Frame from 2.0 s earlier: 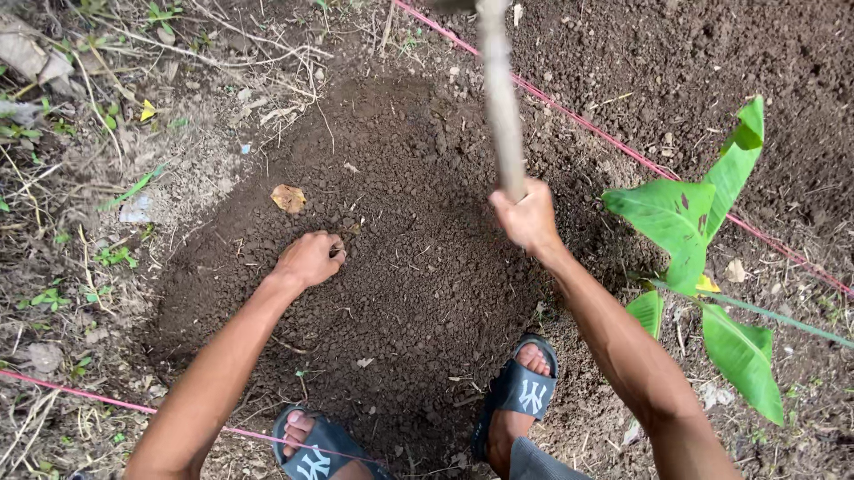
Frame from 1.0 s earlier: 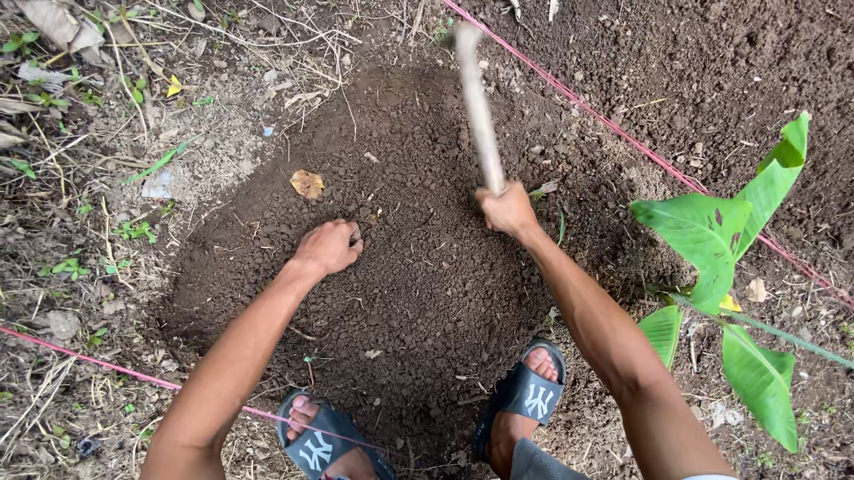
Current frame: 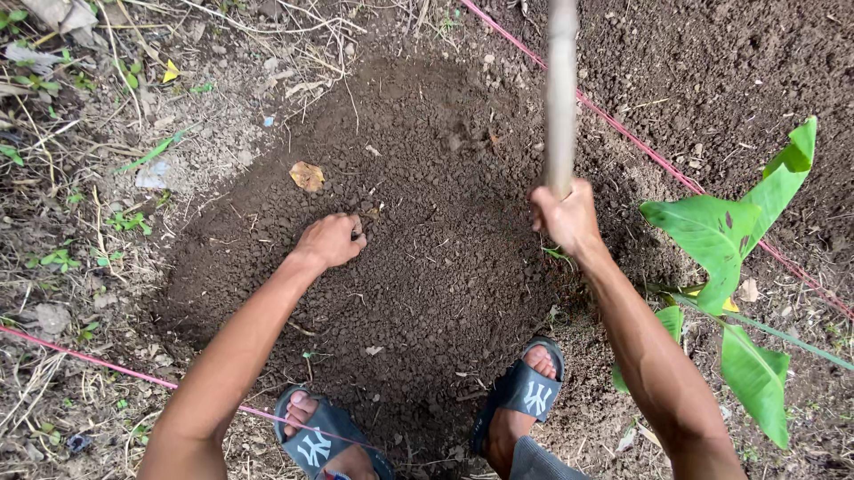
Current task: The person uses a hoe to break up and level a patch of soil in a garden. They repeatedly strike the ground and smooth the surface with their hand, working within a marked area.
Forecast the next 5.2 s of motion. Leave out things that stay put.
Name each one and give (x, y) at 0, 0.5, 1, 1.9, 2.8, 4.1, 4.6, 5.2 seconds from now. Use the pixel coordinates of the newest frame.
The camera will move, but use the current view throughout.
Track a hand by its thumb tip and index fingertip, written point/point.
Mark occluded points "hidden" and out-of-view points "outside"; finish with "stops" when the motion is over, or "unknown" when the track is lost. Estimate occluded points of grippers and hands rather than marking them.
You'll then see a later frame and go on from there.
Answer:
short wooden-handled hoe: (560, 87) (488, 123) (470, 126) (515, 78) (522, 75) (686, 82) (644, 113) (625, 96)
left hand: (360, 243)/(356, 237) (358, 241)/(352, 236) (358, 241)/(353, 236) (369, 237)/(361, 232) (364, 236)/(357, 229) (409, 350)/(395, 313) (400, 359)/(383, 331) (407, 370)/(389, 333)
right hand: (536, 192)/(535, 191) (487, 199)/(494, 200) (469, 190)/(478, 191) (493, 175)/(490, 180) (478, 160)/(476, 167) (582, 151)/(572, 169) (582, 222)/(576, 231) (568, 200)/(569, 204)

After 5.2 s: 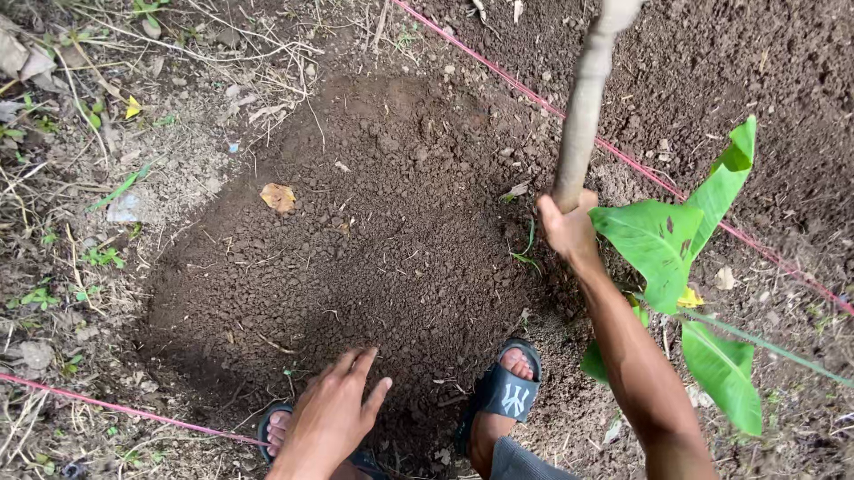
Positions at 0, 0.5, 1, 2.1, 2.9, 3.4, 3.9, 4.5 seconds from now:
short wooden-handled hoe: (584, 100) (537, 125) (508, 137) (497, 93) (481, 137) (507, 164) (535, 125) (670, 59)
left hand: (386, 380)/(369, 344) (391, 380)/(372, 347) (397, 379)/(375, 346) (399, 373)/(379, 341) (366, 283)/(360, 276) (410, 137)/(408, 118) (406, 181)/(409, 174) (212, 336)/(221, 325)
right hand: (538, 203)/(540, 207) (526, 216)/(525, 217) (509, 216)/(510, 217) (478, 189)/(481, 189) (481, 216)/(481, 221) (499, 241)/(502, 249) (496, 221)/(494, 223) (550, 135)/(550, 141)

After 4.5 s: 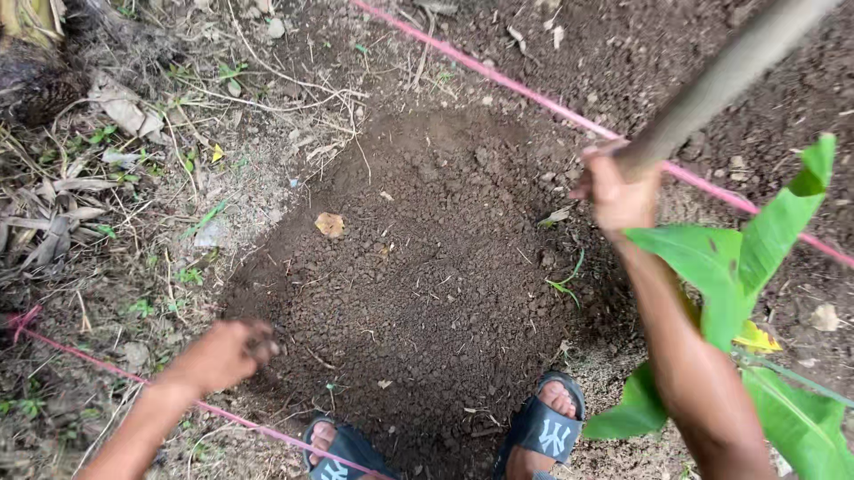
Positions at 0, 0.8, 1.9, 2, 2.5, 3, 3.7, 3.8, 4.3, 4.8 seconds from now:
short wooden-handled hoe: (727, 73) (509, 146) (641, 66) (530, 100) (633, 43) (577, 64) (584, 69) (621, 63) (583, 69) (523, 149)
left hand: (267, 351)/(276, 341) (391, 371)/(389, 358) (393, 343)/(391, 330) (395, 340)/(393, 325) (392, 337)/(390, 323) (390, 338)/(387, 326) (394, 336)/(392, 325) (400, 333)/(397, 321) stops
right hand: (592, 160)/(594, 166) (516, 222)/(522, 216) (532, 159)/(532, 181) (515, 193)/(520, 197) (526, 156)/(523, 169) (537, 181)/(535, 184) (528, 181)/(525, 180) (519, 167)/(516, 177) (541, 194)/(541, 196) (523, 225)/(533, 222)

